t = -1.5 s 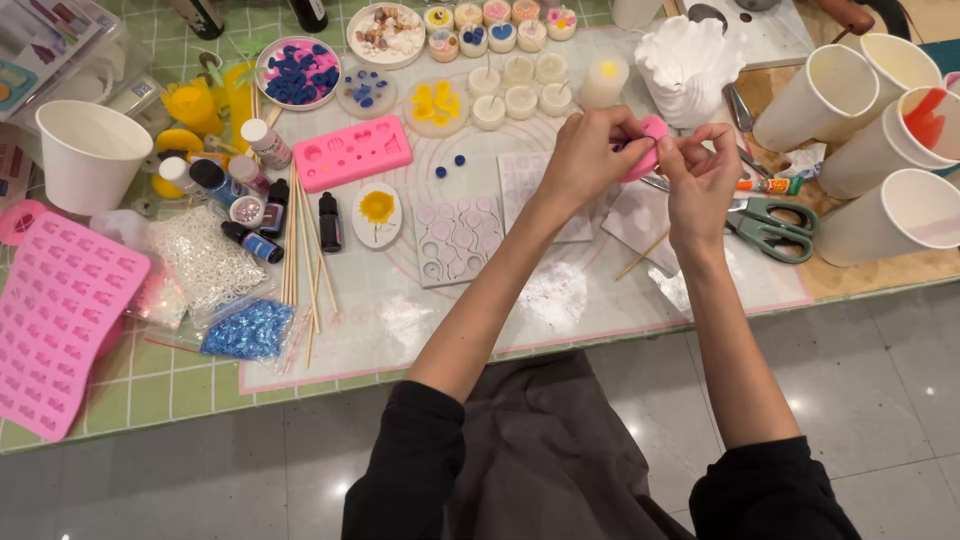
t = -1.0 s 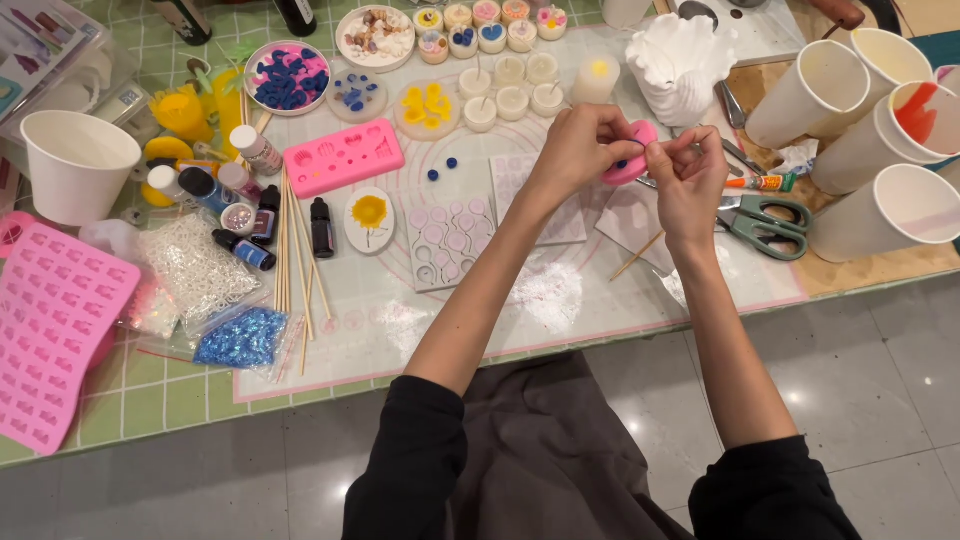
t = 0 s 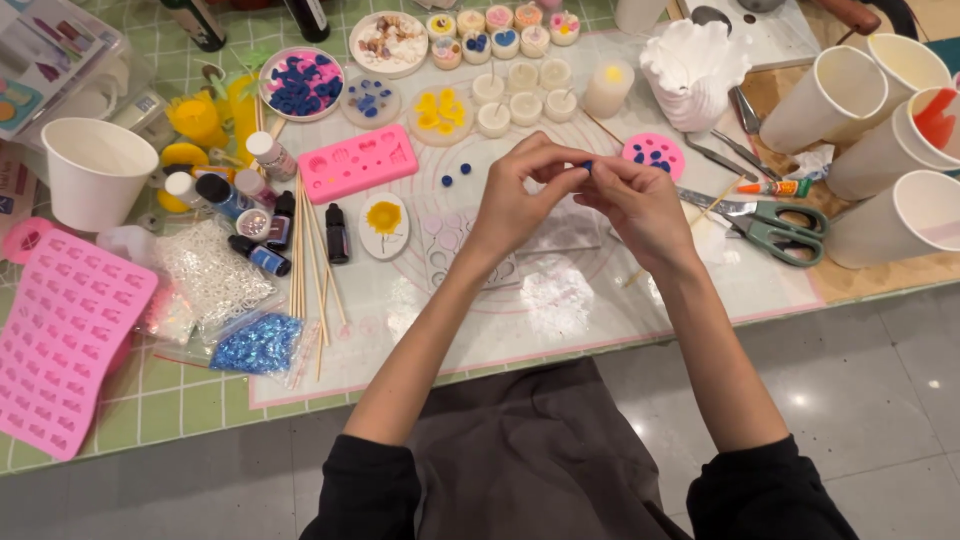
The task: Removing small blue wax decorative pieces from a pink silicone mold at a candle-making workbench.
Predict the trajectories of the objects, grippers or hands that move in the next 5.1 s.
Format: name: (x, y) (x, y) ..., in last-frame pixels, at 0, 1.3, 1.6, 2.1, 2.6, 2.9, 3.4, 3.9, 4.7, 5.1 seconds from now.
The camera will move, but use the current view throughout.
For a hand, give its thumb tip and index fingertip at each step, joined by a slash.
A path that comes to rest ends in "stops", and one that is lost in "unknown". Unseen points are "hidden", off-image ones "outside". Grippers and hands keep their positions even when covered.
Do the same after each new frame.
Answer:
small blue wax piece: (586, 166) (668, 201) (655, 196) (640, 190) (623, 165) (508, 185) (479, 141) (483, 145) (483, 147) (484, 154)
left hand: (581, 178)/(588, 157) (659, 209)/(662, 192) (649, 203)/(651, 187) (637, 200)/(640, 179) (478, 202)/(462, 216) (384, 240)/(368, 238) (473, 149)/(471, 138) (481, 153)/(481, 139) (479, 156)/(482, 139) (483, 162)/(486, 137)
right hand: (602, 166)/(578, 165) (682, 197)/(673, 190) (674, 193)/(656, 193) (653, 195)/(636, 179) (642, 165)/(622, 151) (525, 179)/(502, 175) (499, 137)/(480, 139) (501, 144)/(481, 149) (502, 146)/(483, 154) (501, 152)/(486, 156)

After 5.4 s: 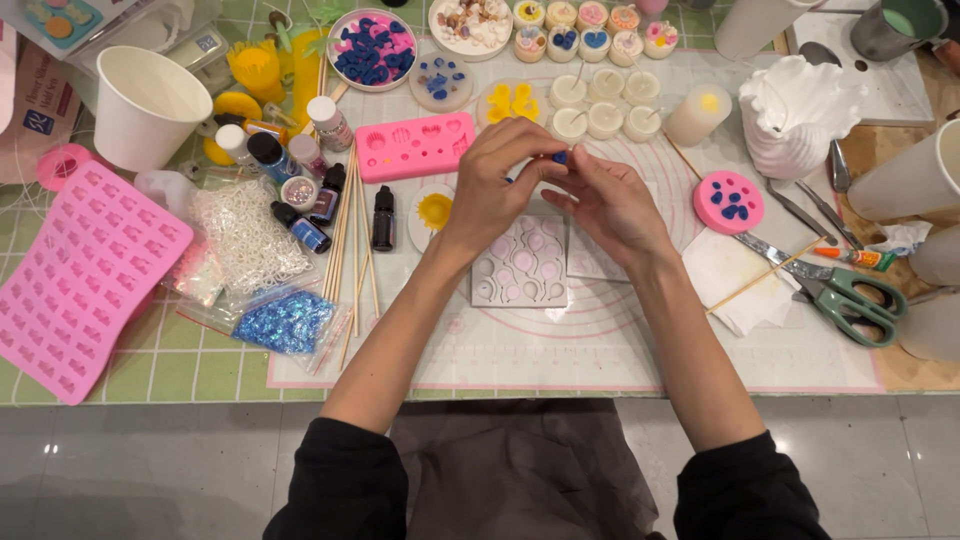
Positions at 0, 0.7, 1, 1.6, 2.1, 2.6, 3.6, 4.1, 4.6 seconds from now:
round pink silicone mold: (729, 201) (729, 201) (729, 201) (729, 201) (729, 201) (729, 201) (686, 156) (599, 155) (595, 162)
small blue wax piece: (559, 158) (561, 160) (563, 163) (555, 152) (560, 157) (518, 169) (521, 189) hidden hidden
left hand: (557, 166)/(561, 148) (557, 169)/(559, 152) (563, 174)/(562, 154) (554, 163)/(557, 145) (554, 163)/(561, 145) (520, 171)/(517, 161) (615, 199)/(626, 177) (581, 181)/(581, 154) (594, 188)/(592, 175)
right hand: (585, 149)/(560, 161) (577, 162)/(552, 163) (574, 164)/(553, 164) (575, 158)/(549, 152) (574, 160)/(554, 150) (642, 154)/(642, 147) (715, 186)/(724, 159) (608, 170)/(623, 137) (608, 182)/(639, 156)

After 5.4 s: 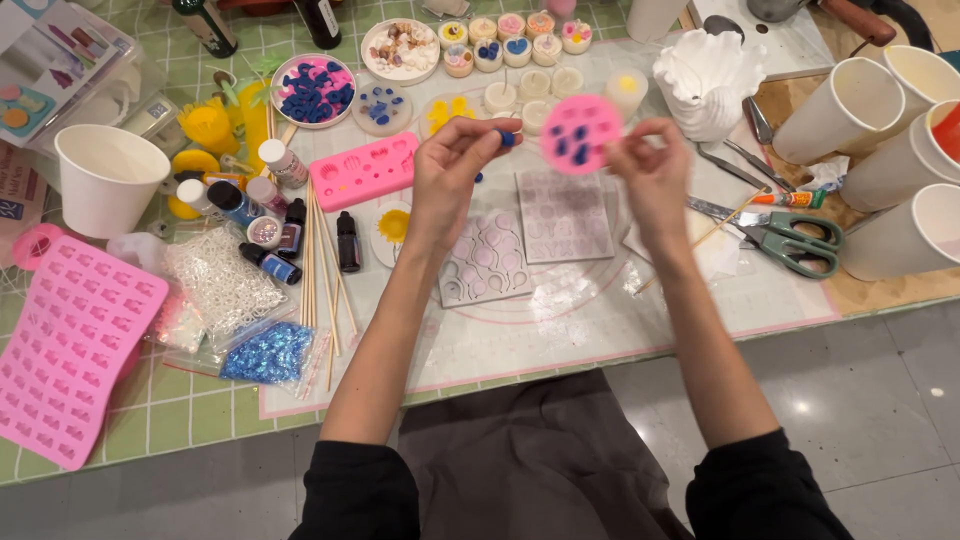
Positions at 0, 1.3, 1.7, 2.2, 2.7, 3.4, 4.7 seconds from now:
round pink silicone mold: (582, 133) (658, 159) stops
small blue wax piece: (507, 138) (509, 152) (521, 156) (521, 157) (519, 160) (516, 145) (511, 142)
left hand: (494, 139)/(496, 133) (505, 160)/(501, 143) (513, 162)/(511, 147) (516, 164)/(511, 143) (511, 161)/(509, 144) (517, 155)/(517, 141) (507, 149)/(495, 120)
right hand: (610, 143)/(631, 131) (521, 166)/(517, 146) (532, 166)/(524, 147) (530, 167)/(527, 149) (529, 163)/(533, 155) (544, 155)/(549, 145) (534, 127)/(497, 141)

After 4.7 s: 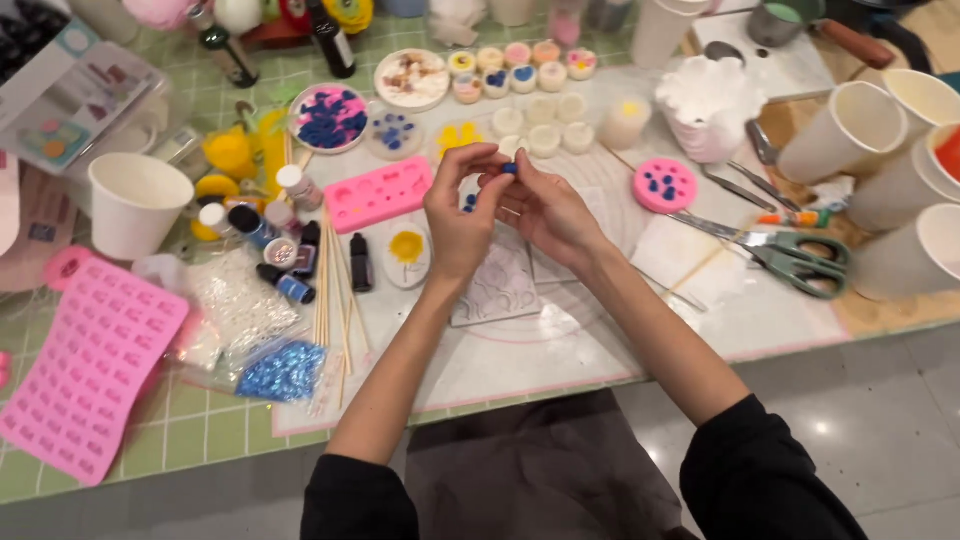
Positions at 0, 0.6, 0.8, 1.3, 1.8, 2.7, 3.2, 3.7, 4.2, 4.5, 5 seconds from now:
left hand: (504, 175)/(492, 148) (504, 179)/(509, 163) (502, 179)/(505, 164) (494, 178)/(496, 156) (509, 184)/(502, 176) (496, 184)/(499, 168) (487, 177)/(490, 162) (497, 184)/(504, 165) stops
right hand: (530, 154)/(495, 167) (525, 173)/(502, 179) (522, 174)/(498, 179) (521, 176)/(504, 169) (522, 185)/(518, 176) (519, 184)/(504, 183) (524, 174)/(497, 175) (521, 180)/(500, 182) (517, 182)/(497, 181) (513, 183)/(497, 183) (526, 175)/(502, 177)

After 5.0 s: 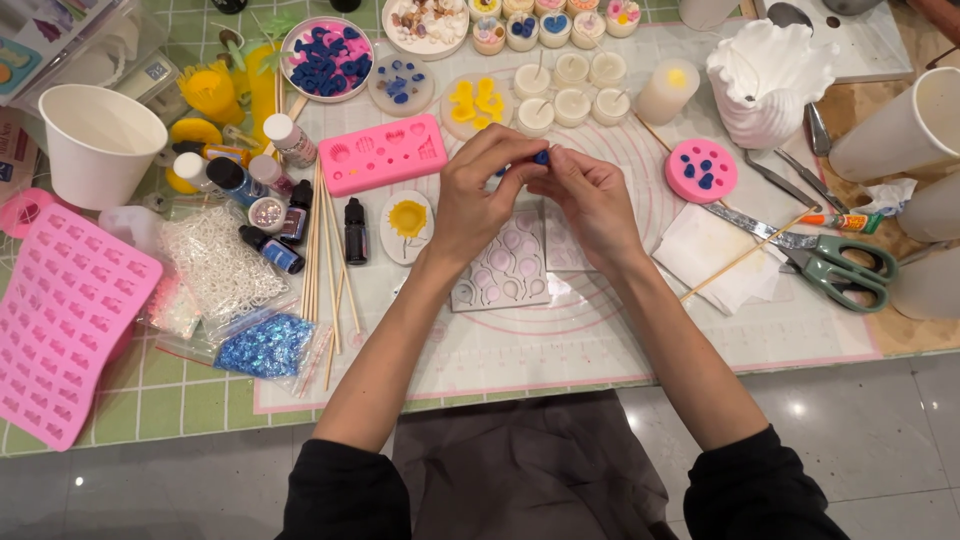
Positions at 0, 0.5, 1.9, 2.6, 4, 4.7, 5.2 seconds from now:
round pink silicone mold: (701, 170) (701, 170) (701, 170) (701, 170) (719, 172) (652, 160) (624, 173)
small blue wax piece: (542, 156) (537, 160) hidden (577, 142) (532, 173) hidden hidden
small blue wax piece: hidden hidden hidden hidden hidden (641, 164) (610, 164)
left hand: (535, 167)/(544, 141) (529, 164)/(537, 141) (493, 160)/(482, 134) (573, 154)/(583, 134) (532, 185)/(534, 168) (633, 180)/(637, 154) (606, 175)/(607, 153)
right hand: (562, 153)/(532, 152) (551, 162)/(531, 156) (521, 144)/(513, 157) (608, 149)/(571, 149) (735, 180)/(756, 170) (659, 174)/(666, 153) (632, 189)/(637, 163)

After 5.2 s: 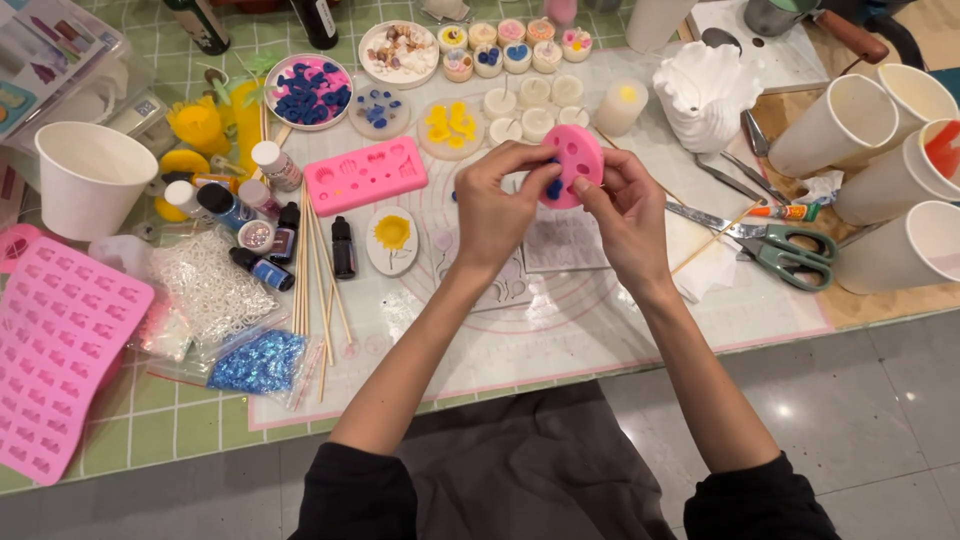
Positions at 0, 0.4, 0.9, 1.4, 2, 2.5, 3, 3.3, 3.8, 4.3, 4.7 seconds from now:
round pink silicone mold: (570, 165) (633, 141) (667, 163) stops
small blue wax piece: (557, 158) (554, 154) (555, 168) (561, 165) (559, 167) (556, 173) (557, 177) (547, 169) (547, 160) (525, 156) (526, 158)
left hand: (554, 167)/(553, 147) (549, 162)/(544, 133) (542, 170)/(543, 132) (565, 172)/(552, 150) (552, 167)/(541, 148) (548, 173)/(539, 153) (548, 179)/(540, 155) (539, 172)/(528, 147) (539, 165)/(530, 138) (523, 162)/(512, 132) (519, 163)/(528, 139)
right hand: (579, 179)/(582, 157) (646, 154)/(658, 131) (616, 170)/(616, 149) (574, 170)/(565, 168) (565, 175)/(566, 163) (563, 181)/(563, 165) (566, 177)/(572, 173) (663, 151)/(669, 142) outside (548, 149)/(519, 167) (539, 157)/(516, 165)

